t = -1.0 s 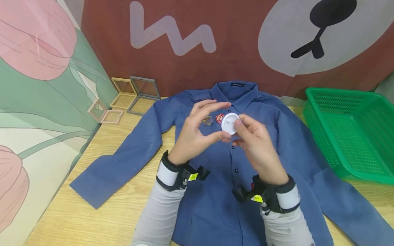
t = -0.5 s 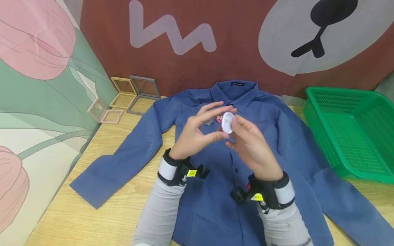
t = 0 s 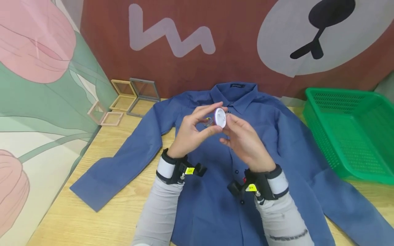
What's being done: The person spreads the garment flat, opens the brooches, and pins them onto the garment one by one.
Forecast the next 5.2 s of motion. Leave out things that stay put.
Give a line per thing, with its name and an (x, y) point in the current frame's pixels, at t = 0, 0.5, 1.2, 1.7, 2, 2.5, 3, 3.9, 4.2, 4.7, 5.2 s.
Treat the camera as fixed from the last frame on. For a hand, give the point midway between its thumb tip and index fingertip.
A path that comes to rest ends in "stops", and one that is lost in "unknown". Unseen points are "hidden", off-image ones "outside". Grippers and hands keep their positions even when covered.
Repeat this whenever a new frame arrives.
round pink and yellow pin badge with white back: (220, 118) (205, 110) (197, 108) (193, 114) (192, 117) (191, 119) (190, 119) (194, 122) stops
left hand: (224, 115) (208, 108) (201, 106) (196, 112) (196, 115) (194, 117) (194, 118) (197, 121) stops
right hand: (224, 116) (214, 107) (209, 100) (200, 116) (199, 120) stops

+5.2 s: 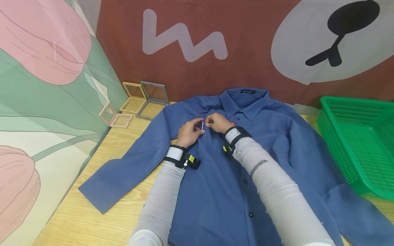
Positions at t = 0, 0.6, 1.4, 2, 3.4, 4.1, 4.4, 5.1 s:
left hand: (206, 124) (205, 125) (204, 125) (204, 126) (210, 131) (213, 129) (220, 132) (209, 146)
right hand: (208, 126) (207, 127) (206, 127) (206, 128) (241, 136) (245, 142) (245, 142) (256, 149)

